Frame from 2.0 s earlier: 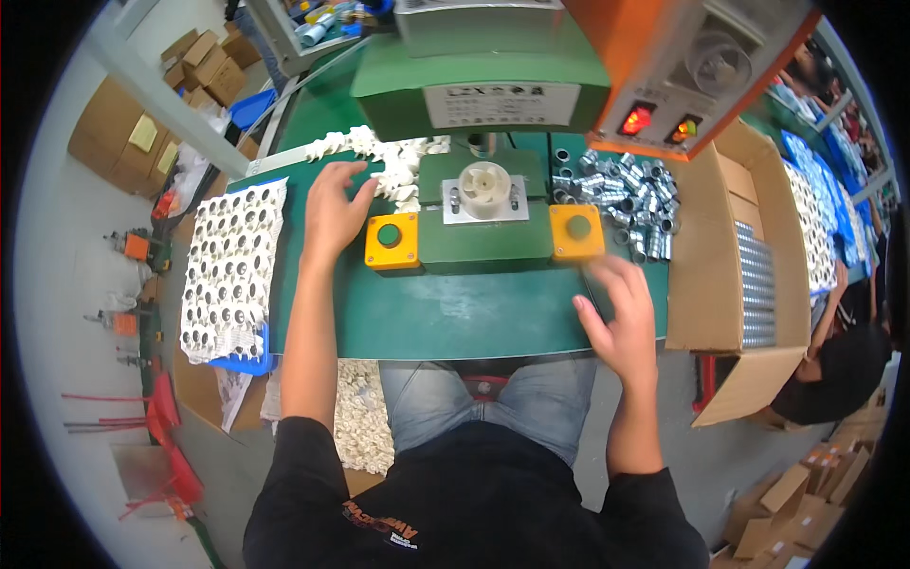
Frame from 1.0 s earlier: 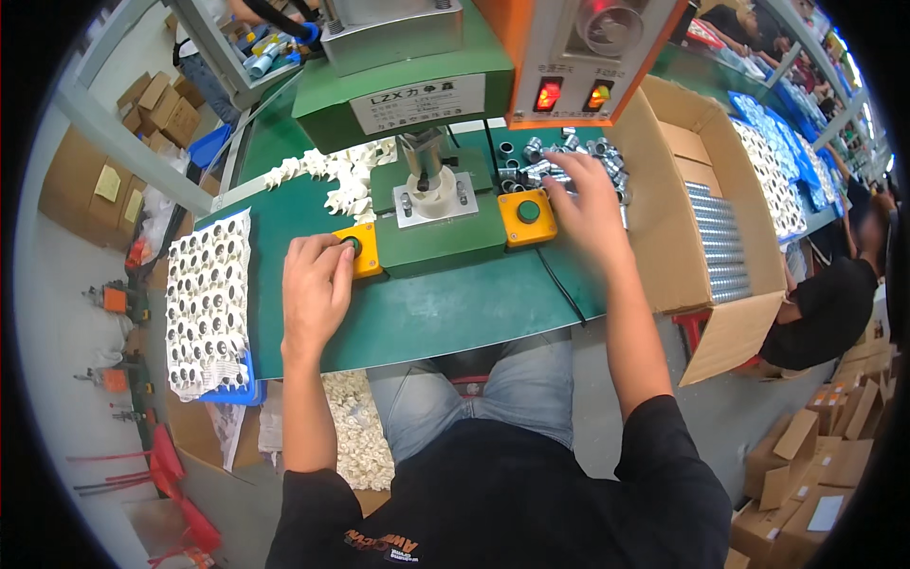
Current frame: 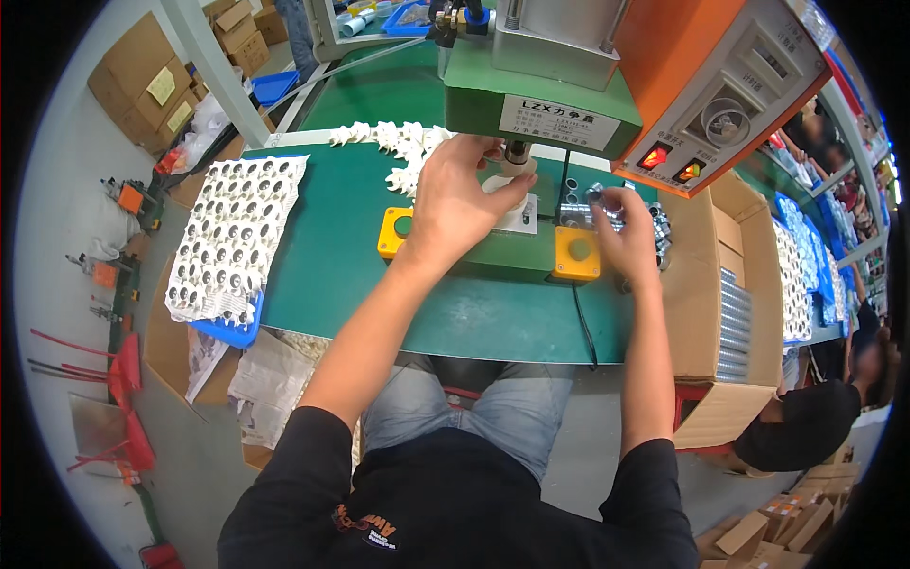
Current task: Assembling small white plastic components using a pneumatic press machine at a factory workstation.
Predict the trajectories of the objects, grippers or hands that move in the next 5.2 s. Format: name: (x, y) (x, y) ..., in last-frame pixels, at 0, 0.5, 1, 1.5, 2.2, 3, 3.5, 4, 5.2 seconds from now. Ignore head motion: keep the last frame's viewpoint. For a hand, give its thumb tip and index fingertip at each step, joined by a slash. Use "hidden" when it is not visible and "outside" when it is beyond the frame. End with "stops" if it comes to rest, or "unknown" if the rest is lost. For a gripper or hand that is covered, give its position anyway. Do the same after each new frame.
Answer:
white plastic impeller: (518, 166) (334, 230) (207, 325) hidden hidden hidden hidden hidden hidden
white plastic impeller: hidden hidden hidden hidden (387, 175) (501, 193) (510, 188) hidden (501, 199)
small metal sleeve: (609, 211) (590, 203) (567, 194) (616, 211) (655, 274) (594, 274) (568, 270) (571, 270) hidden
left hand: (525, 179)/(501, 146) (340, 246)/(317, 216) (218, 315)/(197, 308) (211, 284)/(199, 271) (394, 190)/(382, 167) (518, 212)/(488, 182) (514, 191)/(500, 178) (525, 190)/(512, 179) (413, 272)/(428, 228)
right hand: (596, 210)/(602, 197) (508, 175)/(520, 154) (541, 178)/(556, 159) (593, 193)/(607, 174) (637, 259)/(653, 242) (591, 284)/(612, 256) (569, 285)/(582, 249) (580, 278)/(587, 246) (565, 283)/(573, 256)

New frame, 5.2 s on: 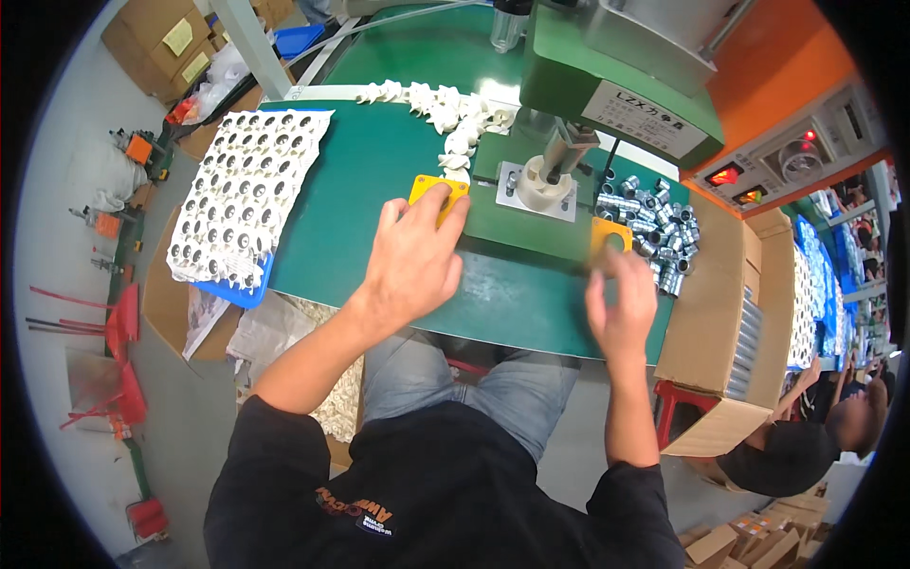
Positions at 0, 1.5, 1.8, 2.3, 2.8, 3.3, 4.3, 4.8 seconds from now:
white plastic impeller: (546, 181) (236, 278) (243, 269) hidden hidden hidden hidden hidden
small metal sleeve: hidden (511, 312) (511, 312) (511, 312) (511, 312) (511, 312) (506, 313) (571, 264)
left hand: (442, 246)/(464, 201) (247, 261)/(220, 247) (258, 274)/(235, 254) (277, 254)/(273, 230) (281, 261)/(273, 230) (369, 181)/(376, 166) (530, 196)/(537, 170) (544, 205)/(553, 185)
right hand: (596, 276)/(610, 251) (609, 283)/(631, 239) (610, 282)/(632, 241) (609, 286)/(630, 245) (612, 287)/(630, 248) (604, 289)/(629, 248) (504, 335)/(515, 312) (559, 276)/(590, 239)

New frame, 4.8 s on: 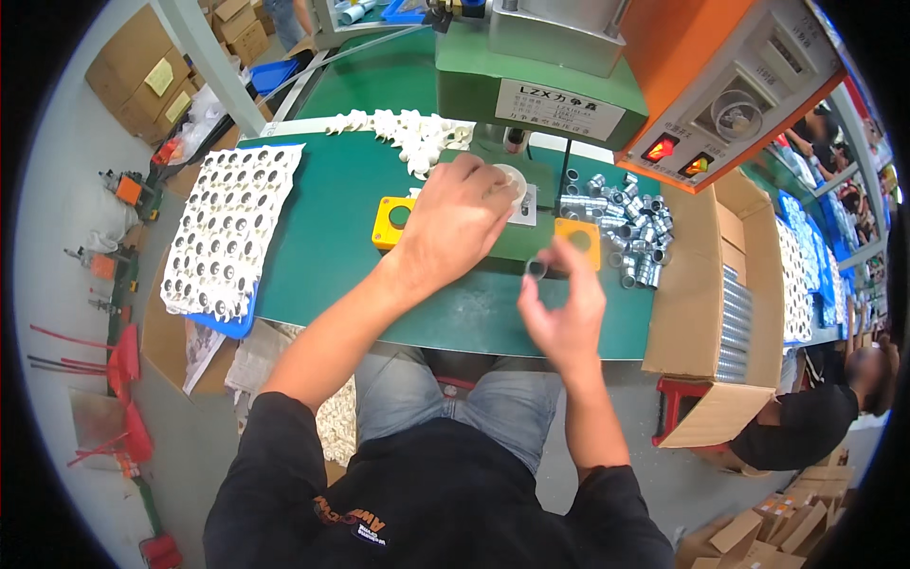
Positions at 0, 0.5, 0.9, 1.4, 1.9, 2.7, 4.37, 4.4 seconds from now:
white plastic impeller: (508, 184) (506, 186) (504, 189) (504, 189) (504, 189) (504, 189) (406, 195) (386, 189)
small metal sleeve: (536, 267) (517, 143) hidden hidden hidden hidden hidden hidden
left hand: (505, 213)/(511, 193) (501, 232)/(509, 202) (385, 234)/(384, 213) (397, 256)/(401, 216) (422, 272)/(407, 214) (411, 266)/(404, 225) (226, 314)/(236, 321) (229, 313)/(238, 323)
right hand: (528, 281)/(553, 240) (509, 160)/(533, 138) (545, 230)/(572, 203) (548, 261)/(575, 239) (554, 255)/(573, 241) (570, 258)/(582, 245) (384, 209)/(392, 176) (365, 206)/(361, 184)

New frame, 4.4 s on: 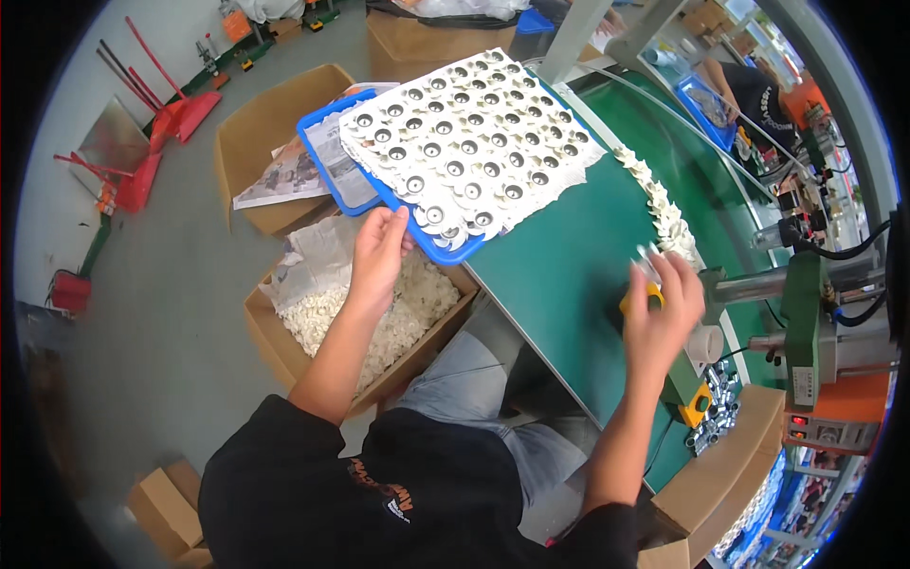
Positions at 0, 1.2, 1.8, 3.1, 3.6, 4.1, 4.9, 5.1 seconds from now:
blue tray filled with white impellers: (469, 149) (439, 187) (533, 365) (755, 564) (765, 512) stops
white plastic impeller: (648, 266) (601, 240) stops
left hand: (403, 209)/(404, 227) (316, 201)/(336, 190) (423, 296)/(449, 287) (554, 417)/(551, 427) (530, 353)/(531, 364) (510, 351)/(510, 362) (511, 358)/(510, 367) (506, 341)/(510, 350)
right hand: (639, 271)/(655, 257) (565, 140)/(570, 174) (617, 400)/(602, 397) outside (729, 553)/(732, 547) (727, 551)/(718, 549) (509, 564)/outside (471, 520)/(459, 516)

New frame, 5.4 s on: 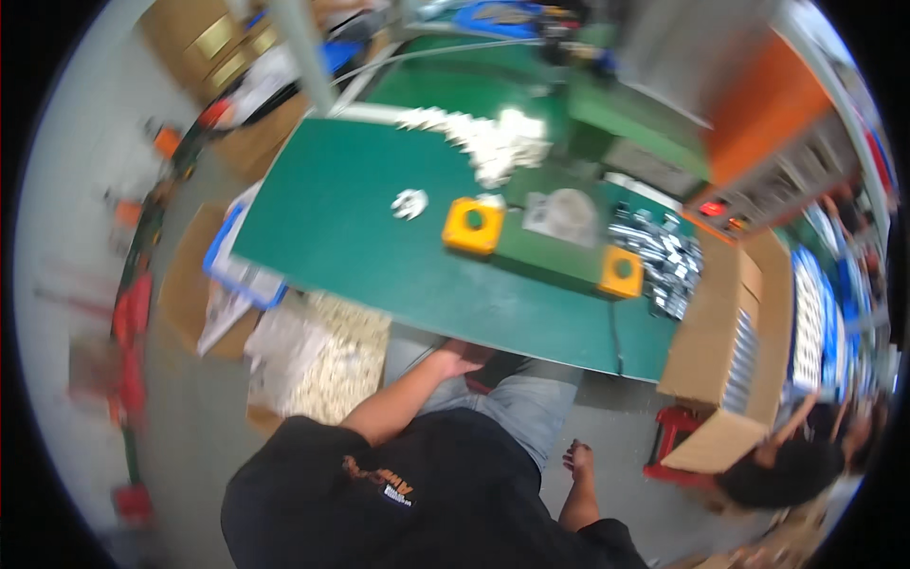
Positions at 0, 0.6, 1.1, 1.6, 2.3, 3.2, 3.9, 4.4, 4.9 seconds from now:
empty blue plastic tray: (242, 259) (242, 259) (258, 253) (232, 263) (180, 228) (332, 207) stops
newspaper liner sheet: (245, 259) (245, 259) (257, 251) (232, 263) (179, 225) (270, 195) (296, 367) (324, 344) (355, 355)
left hand: (477, 330)/(485, 334) (336, 260)/(354, 263) (280, 279)/(269, 294) (240, 304)/(236, 299) (156, 300)/(150, 280) (225, 219)/(211, 204) (312, 385)/(301, 384) (273, 328)/(256, 327) (432, 117)/(431, 100)

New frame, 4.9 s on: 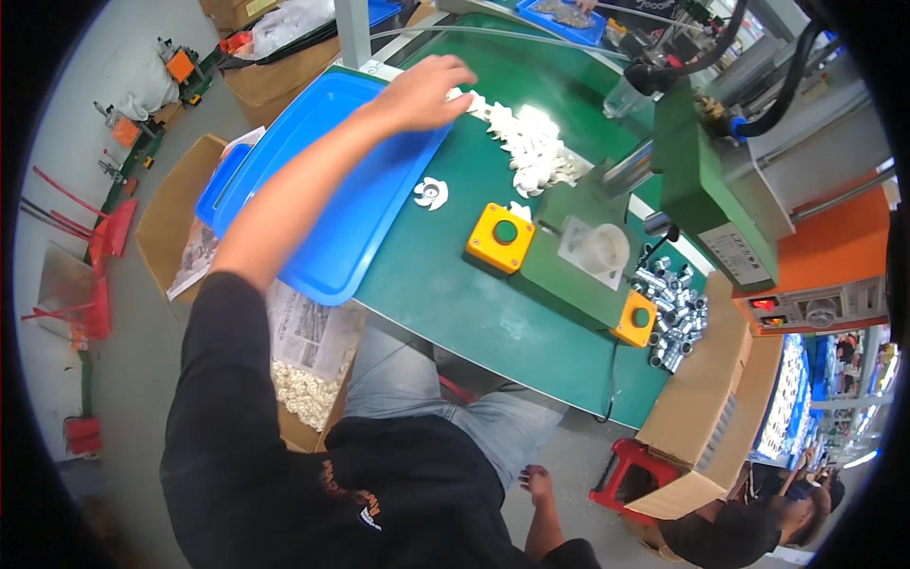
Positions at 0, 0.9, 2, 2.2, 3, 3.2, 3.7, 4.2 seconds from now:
bunch of white plastic parts: (529, 145) (514, 182) (493, 186) (493, 189) (498, 204) (528, 197) (532, 188) (532, 188)
left hand: (468, 98)/(470, 79) (526, 178)/(509, 171) (538, 167)/(536, 138) (520, 166)/(515, 146) (522, 171)/(534, 161) (502, 149)/(512, 135) (442, 141)/(440, 123) (486, 151)/(497, 140)
right hand: (530, 465)/(525, 466) (534, 465)/(530, 464) (561, 447)/(562, 439) (593, 449)/(588, 433) (695, 289)/(699, 285) (691, 288)/(698, 287) (655, 290)/(664, 285) (648, 298)/(657, 292)

